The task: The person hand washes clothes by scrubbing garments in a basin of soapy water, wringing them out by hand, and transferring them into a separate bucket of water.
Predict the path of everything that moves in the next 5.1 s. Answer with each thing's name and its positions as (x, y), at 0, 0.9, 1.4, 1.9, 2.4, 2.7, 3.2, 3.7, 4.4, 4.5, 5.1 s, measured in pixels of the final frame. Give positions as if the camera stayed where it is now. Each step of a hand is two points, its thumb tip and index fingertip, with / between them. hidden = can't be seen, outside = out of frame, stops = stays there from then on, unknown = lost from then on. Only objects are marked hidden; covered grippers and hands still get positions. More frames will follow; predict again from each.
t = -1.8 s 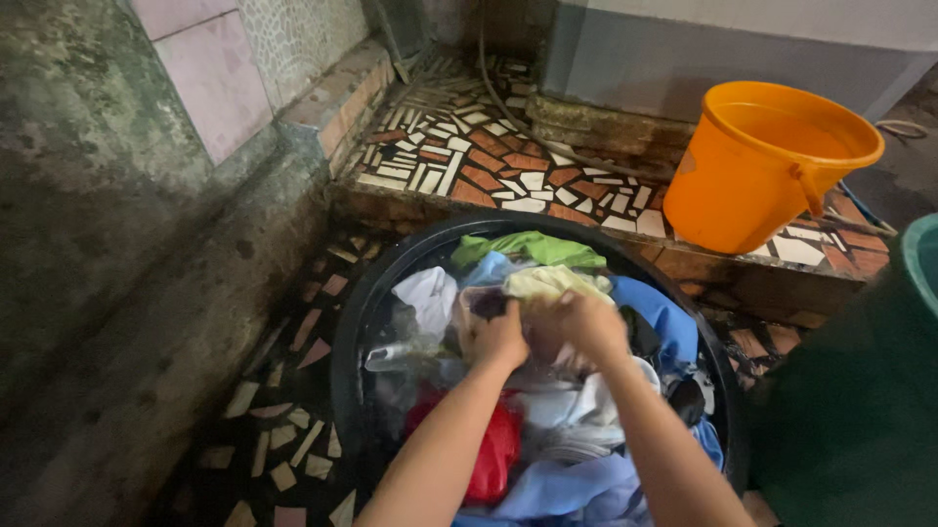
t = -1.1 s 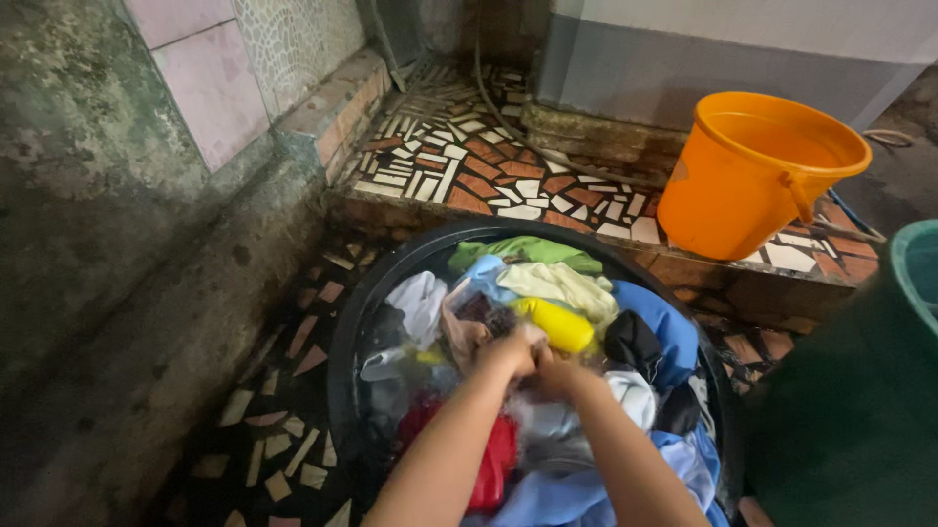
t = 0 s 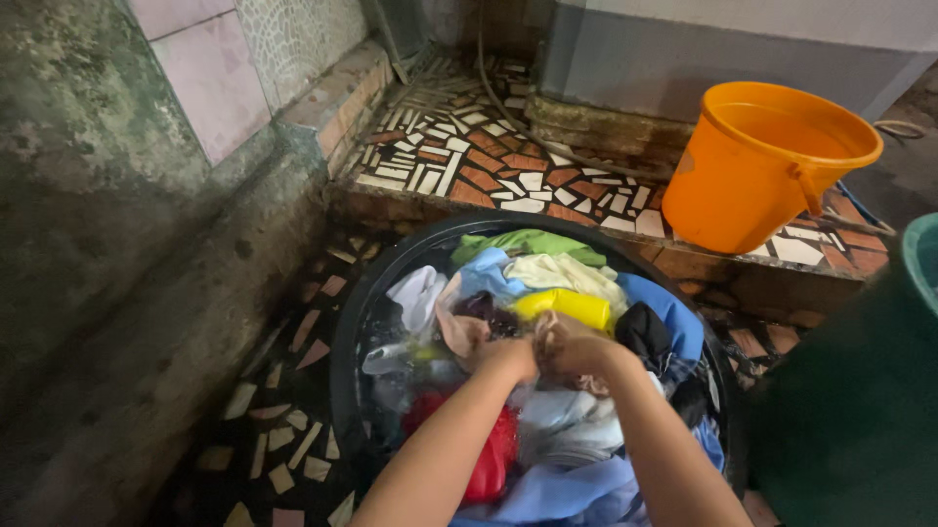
beige bra: (542, 346) (559, 325) (554, 272) (582, 290) (594, 308) (609, 320) (897, 256) outside outside outside outside
left hand: (527, 366)/(527, 346) (530, 298)/(540, 301) (557, 252)/(529, 218) (573, 264)/(558, 269) (580, 261)/(590, 273) (597, 278)/(606, 293) (850, 205)/(825, 218) outside outside outside outside
right hand: (547, 365)/(551, 340) (590, 306)/(591, 303) (562, 288)/(556, 275) (591, 270)/(587, 263) (600, 276)/(595, 275) (616, 288)/(608, 292) outside/(908, 218) outside outside outside outside

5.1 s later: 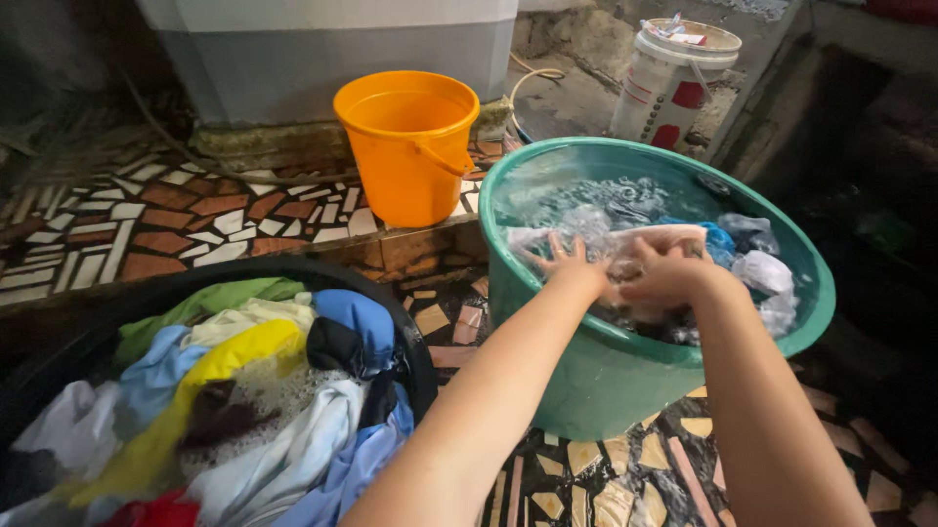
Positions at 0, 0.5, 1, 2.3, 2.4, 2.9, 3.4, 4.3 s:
beige bra: (645, 256) (620, 285) (395, 301) stops
dark maroon garment: (224, 419) (224, 419) (224, 419) (224, 419) (224, 419) (235, 430) (259, 413) (263, 409)
left hand: (625, 307)/(608, 248) (606, 287)/(601, 274) (588, 246)/(587, 251) (175, 364)/(192, 359) (142, 379)/(162, 371) (230, 457)/(238, 429) (213, 398)/(215, 387) (255, 413)/(255, 391)
right hand: (618, 298)/(639, 242) (621, 315)/(624, 294) (622, 223)/(632, 239) (249, 324)/(262, 316) (229, 337)/(243, 331) (255, 428)/(250, 420) (291, 375)/(300, 363) (278, 409)/(276, 391)

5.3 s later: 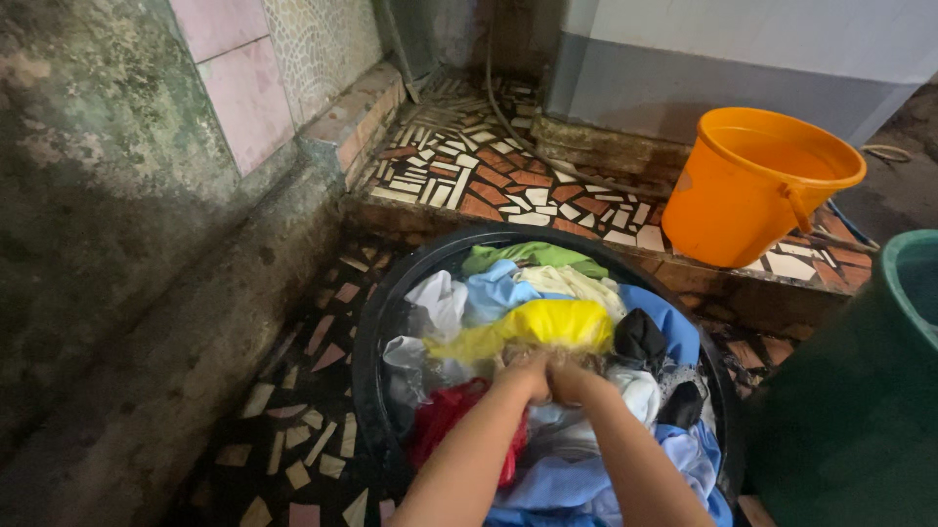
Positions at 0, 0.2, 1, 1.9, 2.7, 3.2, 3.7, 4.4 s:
dark maroon garment: (548, 370) (553, 368) (613, 304) (606, 284) (665, 300) (861, 299) outside hidden
left hand: (545, 398)/(548, 349) (543, 388)/(541, 359) (617, 297)/(597, 280) (580, 271)/(592, 281) (640, 288)/(634, 278) (844, 277)/(809, 230) outside outside
right hand: (548, 384)/(540, 372) (553, 371)/(551, 367) (649, 267)/(623, 269) (593, 276)/(598, 282) (660, 292)/(669, 297) (872, 300)/(889, 260) outside outside

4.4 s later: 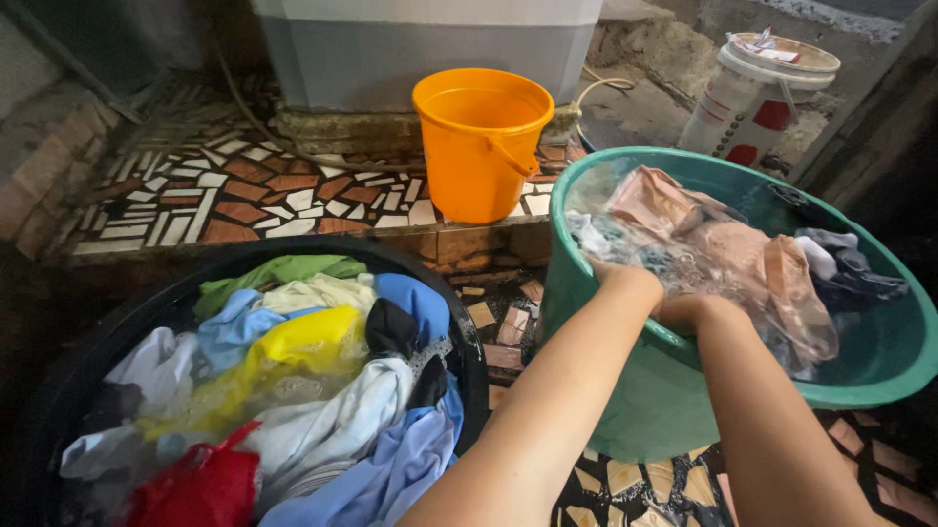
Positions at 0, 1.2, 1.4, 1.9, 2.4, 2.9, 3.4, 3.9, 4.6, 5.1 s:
red garment: (198, 487) (198, 487) (213, 514) (256, 471) (270, 411) (275, 406) (264, 359) (309, 387) (265, 415) (301, 344)
left hand: (652, 305)/(638, 271) (301, 369)/(302, 359) (224, 489)/(260, 429) (270, 446)/(285, 413) (253, 458)/(270, 366) (296, 405)/(281, 360) (283, 364)/(280, 333) (309, 364)/(312, 344) (310, 401)/(319, 380) (275, 335)/(275, 322)
right hand: (655, 325)/(660, 320) (313, 340)/(316, 331) (247, 474)/(241, 430) (267, 444)/(271, 424) (311, 384)/(312, 355) (306, 423)/(314, 388) (262, 341)/(280, 325) (343, 377)/(327, 327) (337, 393)/(340, 375) (328, 305)/(327, 292)

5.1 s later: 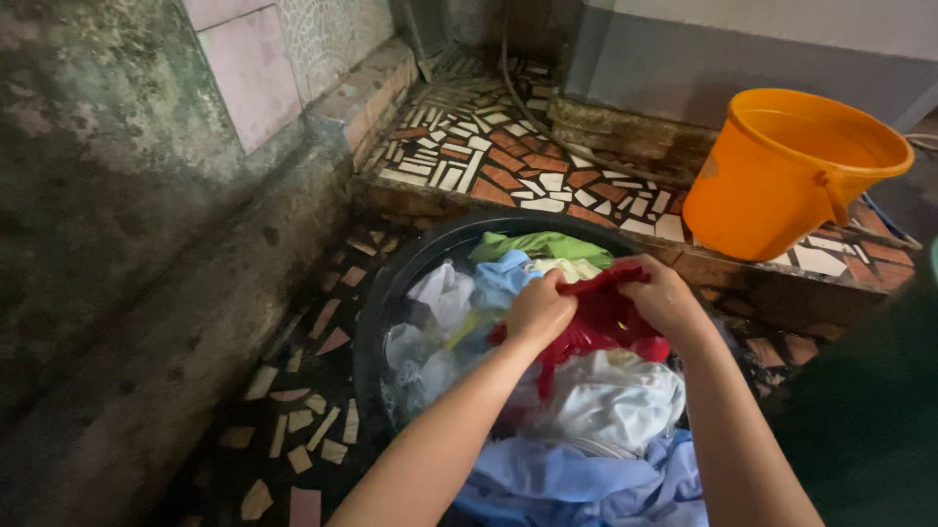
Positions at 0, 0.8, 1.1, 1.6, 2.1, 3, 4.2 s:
red garment: (598, 315) (552, 347) (581, 311) (545, 351) (572, 332) (565, 345) (571, 305)
left hand: (568, 298)/(565, 286) (544, 357)/(548, 331) (570, 309)/(575, 295) (537, 368)/(542, 336) (551, 333)/(550, 323) (547, 372)/(552, 332) (556, 305)/(552, 285)
right hand: (621, 287)/(615, 275) (561, 354)/(563, 335) (604, 308)/(606, 291) (555, 377)/(553, 333) (571, 352)/(586, 336) (572, 353)/(572, 343) (579, 308)/(596, 313)

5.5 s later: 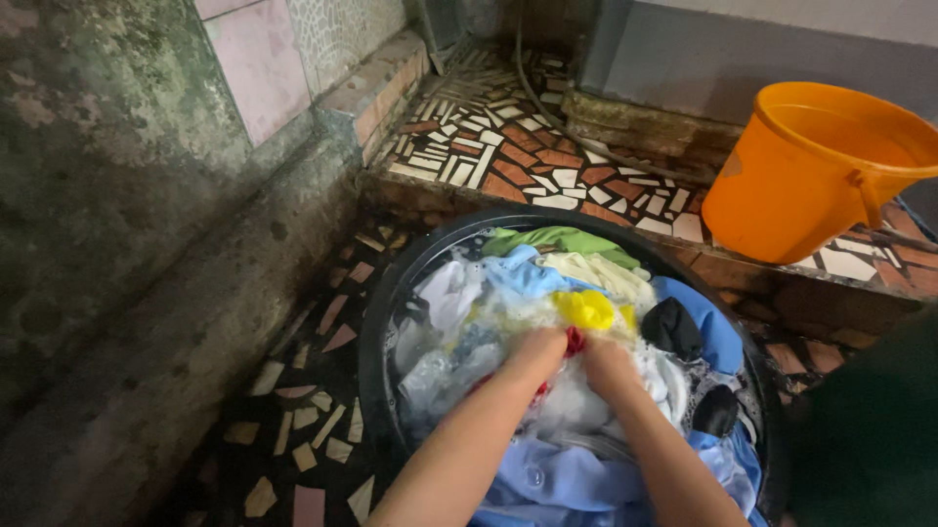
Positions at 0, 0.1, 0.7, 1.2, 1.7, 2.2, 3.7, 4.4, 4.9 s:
red garment: (569, 346) (572, 336) (583, 351) (571, 347) (615, 280) (602, 276) (723, 318) outside outside
left hand: (554, 348)/(556, 344) (550, 342)/(552, 341) (561, 368)/(568, 330) (556, 354)/(555, 350) (591, 286)/(593, 265) (612, 259)/(601, 262) (758, 284)/(701, 261) outside outside
right hand: (579, 352)/(577, 336) (581, 347)/(591, 343) (578, 384)/(583, 322) (591, 381)/(575, 361) (629, 294)/(638, 252) (681, 259)/(631, 239) (767, 296)/(757, 309) outside outside

